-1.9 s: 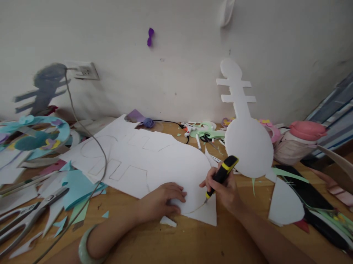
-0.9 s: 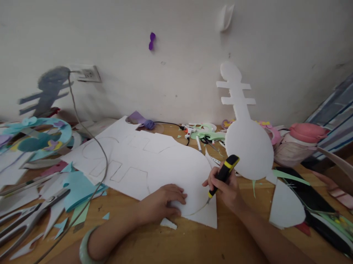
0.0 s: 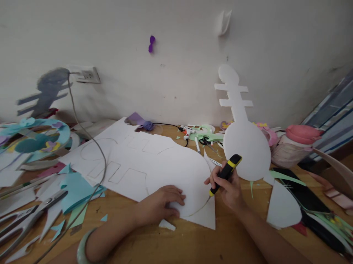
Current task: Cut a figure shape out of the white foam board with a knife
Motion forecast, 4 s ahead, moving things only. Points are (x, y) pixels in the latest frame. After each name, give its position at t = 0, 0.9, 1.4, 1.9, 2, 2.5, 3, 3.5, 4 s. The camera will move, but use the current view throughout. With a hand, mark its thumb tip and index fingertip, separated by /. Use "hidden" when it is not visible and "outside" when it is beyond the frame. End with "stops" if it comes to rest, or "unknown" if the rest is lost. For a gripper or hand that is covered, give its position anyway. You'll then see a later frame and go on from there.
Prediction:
white foam board with traced outline: (145, 166) (146, 166) (146, 166) (145, 166) (145, 166) (146, 166) (146, 165) (149, 159) (145, 155)
left hand: (184, 220)/(186, 210) (183, 219)/(185, 210) (183, 219)/(185, 209) (183, 219)/(185, 210) (183, 219)/(185, 210) (182, 218)/(185, 209) (182, 227)/(189, 207) (177, 206)/(189, 197) (169, 191)/(185, 184)
right hand: (215, 176)/(223, 171) (213, 176)/(221, 171) (216, 174)/(225, 170) (216, 175)/(225, 172) (216, 175)/(225, 172) (216, 176)/(225, 172) (221, 177)/(222, 163) (216, 169)/(224, 190) (205, 184)/(201, 180)

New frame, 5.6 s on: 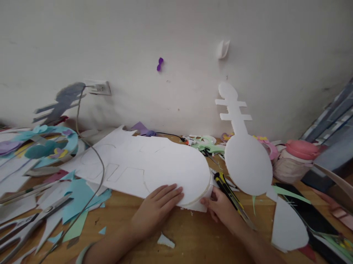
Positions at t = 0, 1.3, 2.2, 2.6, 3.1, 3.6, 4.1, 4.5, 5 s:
left hand: (168, 202)/(183, 196) (178, 214)/(188, 204) (175, 213)/(187, 204) (177, 218)/(190, 207) (175, 216)/(188, 206) (175, 215)/(187, 206) (174, 216)/(186, 205) (174, 215)/(186, 207) (172, 218)/(186, 208)

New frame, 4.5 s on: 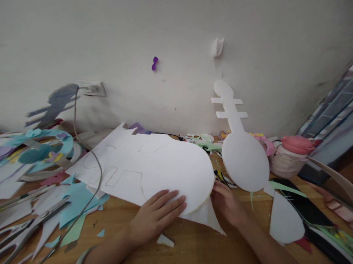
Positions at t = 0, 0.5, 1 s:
right hand: (209, 187)/(206, 182) (200, 196)/(190, 191) (196, 198)/(185, 191)

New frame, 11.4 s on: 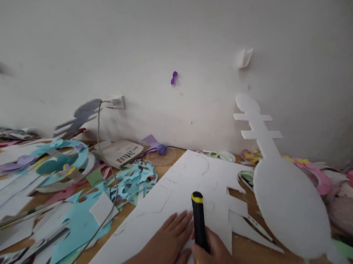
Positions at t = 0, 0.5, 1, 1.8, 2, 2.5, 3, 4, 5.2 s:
black and yellow utility knife: (199, 224) (205, 228) (202, 229) (202, 234) (202, 233) (206, 239) (202, 234) (203, 239) (201, 246)
white foam board with traced outline: (179, 216) (176, 229) (176, 229) (175, 226) (175, 226) (176, 225) (175, 224) (174, 231) (172, 233)
left hand: (187, 246)/(197, 222) (187, 249)/(195, 224) (188, 251)/(197, 224) (186, 255)/(196, 223) (187, 255)/(196, 222) (187, 254)/(196, 223) (187, 254)/(196, 223) (187, 249)/(194, 223) (187, 249)/(194, 224)
right hand: (186, 244)/(191, 241) (192, 245)/(200, 242) (189, 254)/(195, 243) (190, 248)/(194, 241) (189, 249)/(191, 240) (192, 257)/(193, 240) (191, 253)/(190, 235) (190, 257)/(194, 252) outside/(195, 260)

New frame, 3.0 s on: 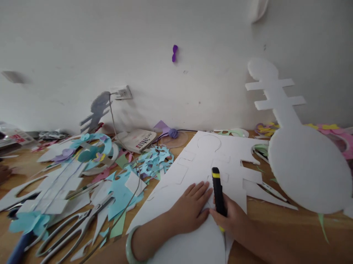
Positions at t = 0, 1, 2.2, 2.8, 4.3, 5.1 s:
black and yellow utility knife: (219, 197) (220, 201) (219, 205) (224, 207) (218, 199) (221, 195)
right hand: (210, 210)/(208, 199) (210, 213)/(213, 209) (212, 222)/(214, 215) (213, 223)/(217, 217) (209, 213)/(214, 212) (212, 207)/(217, 206)

